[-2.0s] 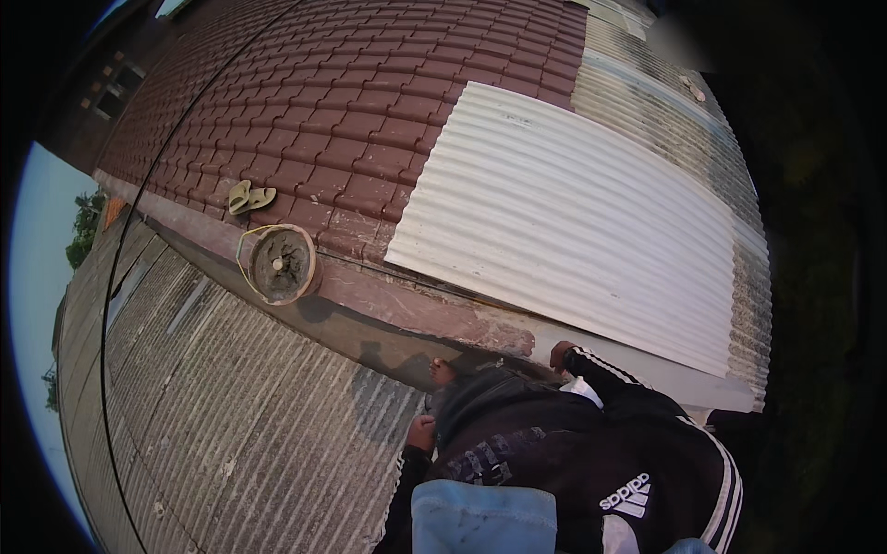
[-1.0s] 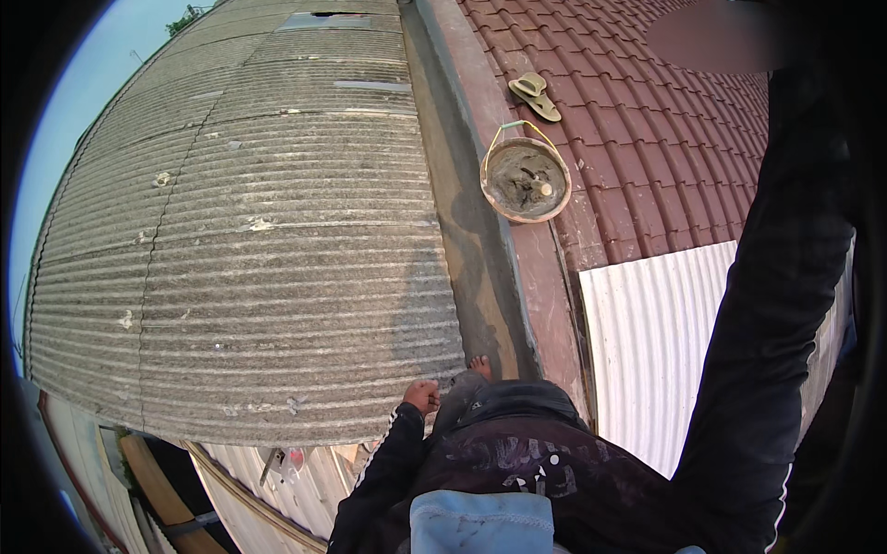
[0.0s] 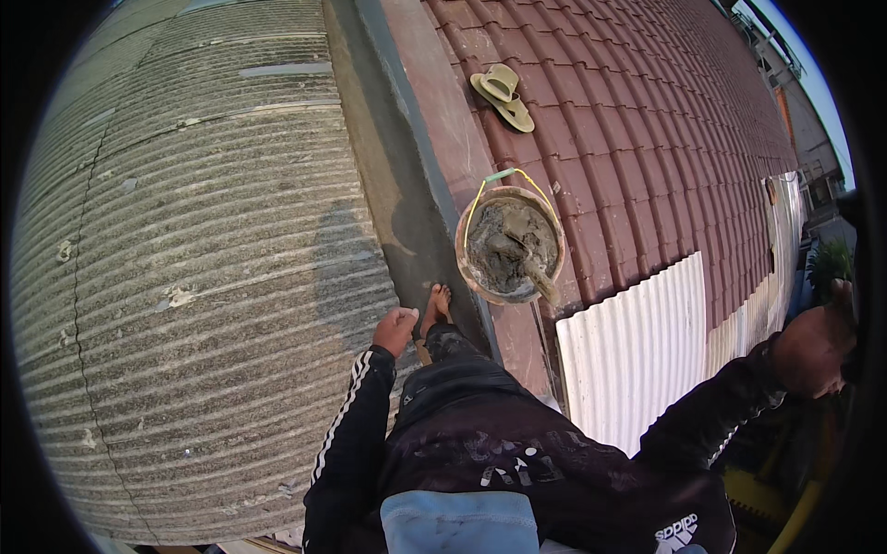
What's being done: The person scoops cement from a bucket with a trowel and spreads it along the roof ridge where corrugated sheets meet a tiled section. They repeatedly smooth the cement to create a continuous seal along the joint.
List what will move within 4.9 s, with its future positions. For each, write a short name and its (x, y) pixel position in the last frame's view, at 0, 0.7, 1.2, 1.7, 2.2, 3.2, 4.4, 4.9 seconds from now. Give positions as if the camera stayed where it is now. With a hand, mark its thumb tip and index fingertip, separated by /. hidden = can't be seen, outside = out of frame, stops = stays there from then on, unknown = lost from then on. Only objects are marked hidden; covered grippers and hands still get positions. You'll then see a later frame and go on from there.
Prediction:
cement bucket with yellow handle: (510, 245) (512, 252) (476, 114) (360, 11) outside outside outside outside
trowel with wooden handle: (531, 267) (532, 287) (507, 140) (386, 19) outside outside outside outside
left hand: (417, 315)/(411, 319) (477, 237)/(465, 241) (436, 101)/(432, 112) (319, 16)/(324, 18) outside outside outside outside
right hand: (803, 251)/(799, 217) (580, 243)/(559, 244) (544, 94)/(521, 104) outside outside outside stops

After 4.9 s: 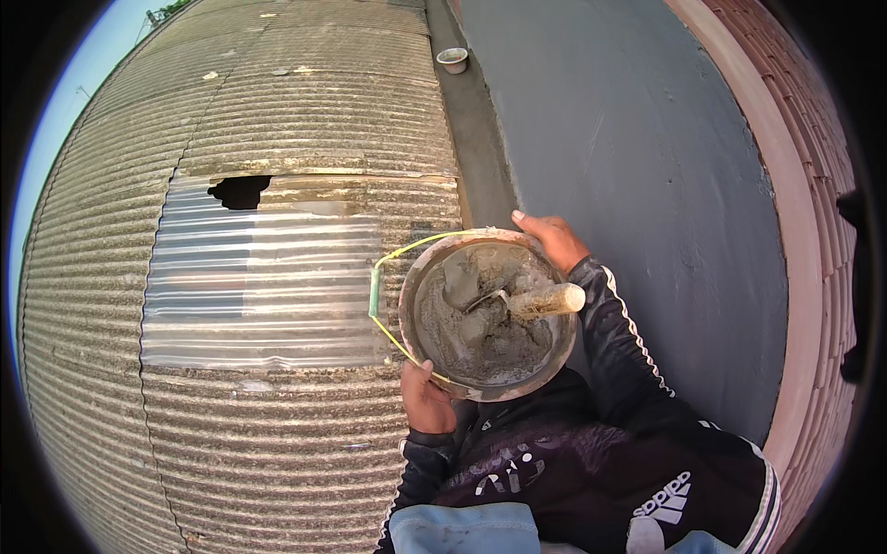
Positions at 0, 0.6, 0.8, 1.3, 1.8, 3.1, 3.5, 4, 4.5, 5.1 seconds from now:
cement bucket with yellow handle: (488, 314) (457, 160) (445, 126) (449, 94) (423, 97) (398, 101) (395, 113) (390, 113) (389, 117) (396, 111)
trowel with wooden handle: (511, 303) (479, 161) (463, 126) (462, 94) (431, 100) (407, 104) (402, 119) (393, 120) (390, 123) (400, 117)
left hand: (423, 362)/(429, 345) (412, 180)/(415, 179) (406, 141)/(408, 140) (414, 106)/(417, 109) (392, 100)/(390, 102) (371, 92)/(374, 99) (367, 97)/(368, 106) (365, 90)/(363, 100) (363, 94)/(358, 99) (371, 91)/(368, 101)
right hand: (515, 216)/(513, 234) (487, 121)/(487, 139) (480, 93)/(479, 111) (474, 77)/(482, 89) (447, 88)/(455, 98) (425, 103)/(424, 108) (414, 87)/(424, 97) (474, 120)/(475, 119) (477, 111)/(477, 112) (476, 125)/(478, 125)

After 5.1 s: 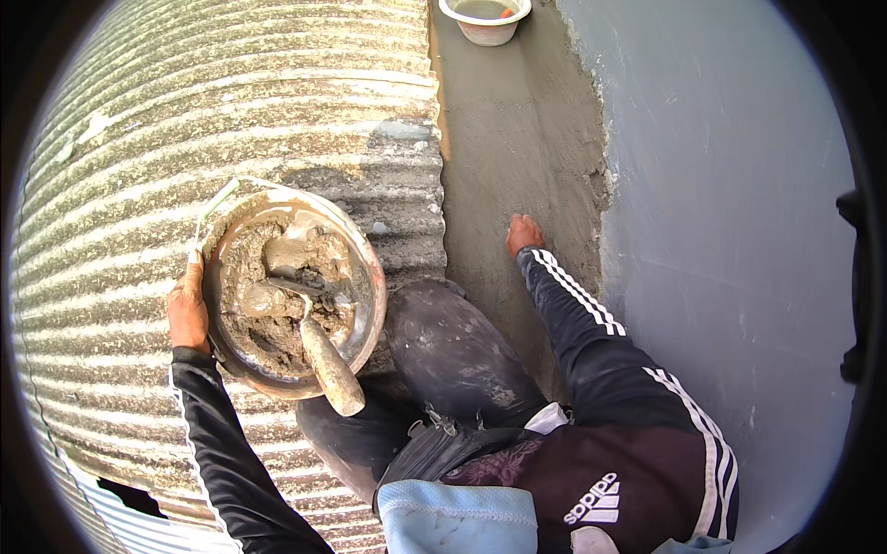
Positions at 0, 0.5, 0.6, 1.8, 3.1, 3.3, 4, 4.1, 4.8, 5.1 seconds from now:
cement bucket with yellow handle: (291, 292) (302, 291) (303, 290) (282, 265) (285, 308) (301, 303) (331, 297) stops
trowel with wooden handle: (306, 323) (328, 317) (330, 315) hidden (341, 312) (367, 310) (444, 298) (440, 303) (499, 234) (525, 205)
left hand: (195, 257)/(207, 267) (207, 258)/(225, 271) (208, 256)/(224, 267) (280, 307)/(276, 302) (260, 359)/(245, 335) (271, 351)/(252, 332) (250, 288)/(248, 288) (247, 267)/(253, 287) (235, 297)/(247, 311) (233, 303)/(242, 302)
right hand: (513, 228)/(518, 225) (504, 245)/(500, 245) (506, 239)/(501, 239) (286, 441)/(289, 446) (354, 343)/(378, 304) (416, 343)/(425, 311) (469, 316)/(471, 288) (465, 324)/(464, 295) (506, 257)/(503, 249) (534, 223)/(537, 224)

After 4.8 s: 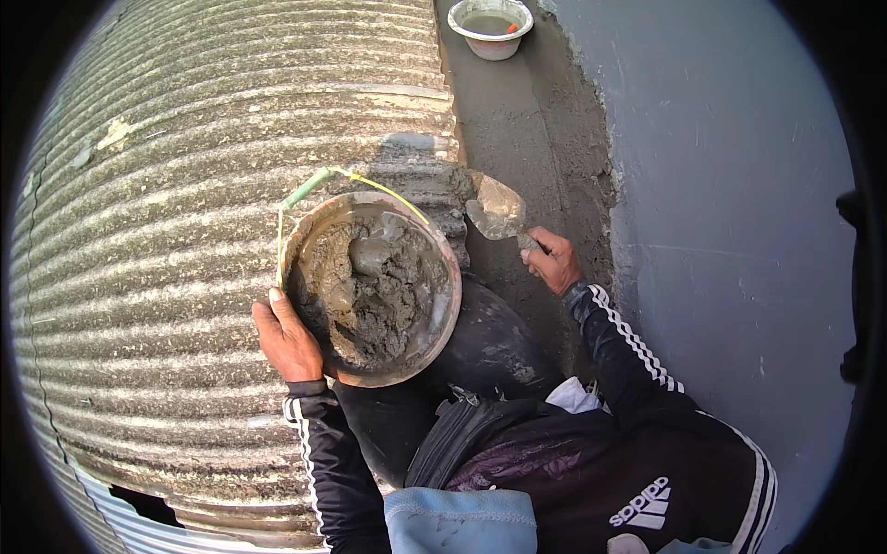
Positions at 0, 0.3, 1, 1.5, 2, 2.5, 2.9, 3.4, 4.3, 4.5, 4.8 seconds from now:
cement bucket with yellow handle: (370, 288) (366, 292) (355, 307) (356, 303) (361, 300) (360, 303) (357, 303) (356, 304) (357, 305) (357, 302) (362, 297)
trowel with wooden handle: (518, 233) (538, 207) (516, 205) (511, 199) (519, 197) (512, 179) (507, 175) (537, 181) (518, 184) (515, 177) (516, 169)
left hand: (273, 292)/(282, 308) (269, 299)/(275, 301) (255, 316)/(251, 314) (254, 314)/(247, 311) (260, 311)/(249, 311) (257, 314)/(245, 314) (257, 312)/(246, 312) (255, 316)/(247, 316) (256, 313)/(251, 313) (256, 311)/(253, 308) (260, 304)/(265, 299)
right hand: (526, 253)/(523, 246) (547, 224)/(550, 224) (517, 220)/(526, 217) (511, 214)/(519, 214) (520, 213)/(529, 210) (509, 192)/(519, 193) (511, 184)/(518, 182) (523, 195)/(534, 196) (519, 196)/(526, 195) (512, 193)/(519, 190) (517, 186)/(527, 180)

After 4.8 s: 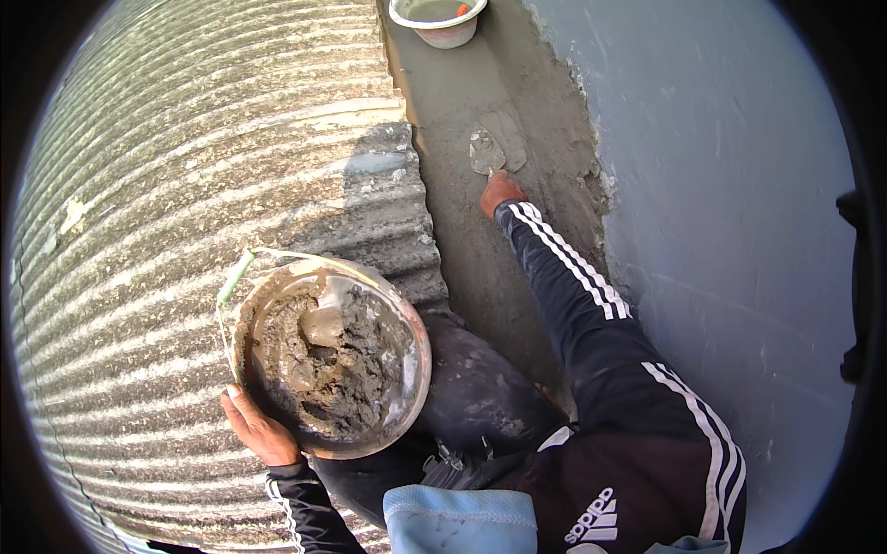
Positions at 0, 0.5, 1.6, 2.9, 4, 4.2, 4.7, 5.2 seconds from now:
trowel with wooden handle: (491, 170) (510, 190) (391, 421) (475, 172) (490, 128) (476, 129) (503, 210) (500, 146)
left hand: (230, 389)/(238, 375) (230, 387)/(240, 375) (238, 375)/(256, 382) (222, 404)/(239, 379) (223, 416)/(230, 388) stops
right hand: (494, 190)/(505, 181) (504, 209)/(516, 205) (410, 417)/(429, 400) (478, 191)/(486, 190) (477, 147)/(480, 150) (475, 148)/(484, 143) (498, 229)/(511, 223) (490, 161)/(497, 165)

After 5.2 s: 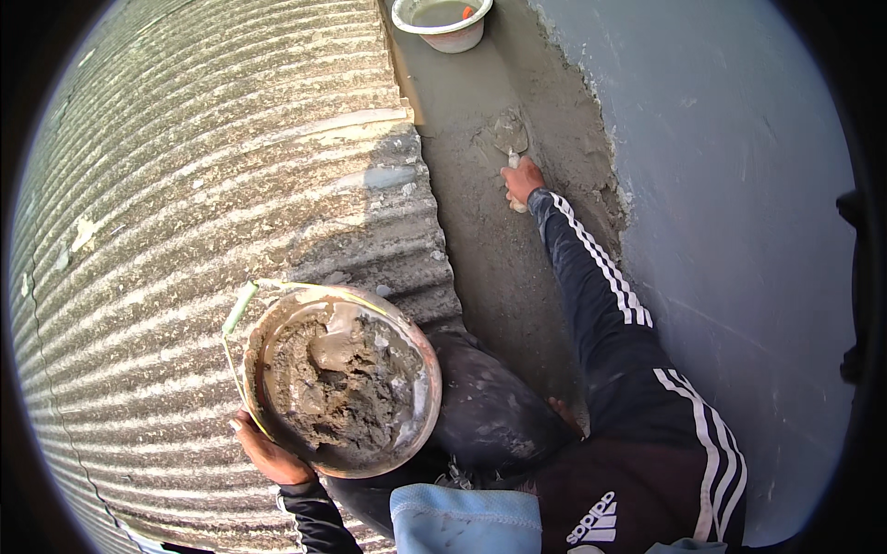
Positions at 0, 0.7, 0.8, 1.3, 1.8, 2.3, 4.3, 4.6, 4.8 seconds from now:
trowel with wooden handle: (513, 154) (501, 146) (481, 164) (520, 181) (465, 247) (374, 445) (491, 193) (463, 204) (454, 188)
left hand: (236, 428)/(248, 404) (236, 426)/(252, 399) (234, 426)/(250, 399) (234, 423)/(253, 397) (237, 415)/(256, 395) (232, 424)/(265, 386) (224, 438)/(246, 403) stops
right hand: (503, 170)/(510, 173) (493, 164)/(498, 171) (479, 181)/(488, 182) (511, 202)/(521, 200) (508, 280)/(483, 257) (408, 446)/(416, 429) (493, 222)/(498, 219) (474, 212)/(479, 213) (465, 205)/(473, 195)

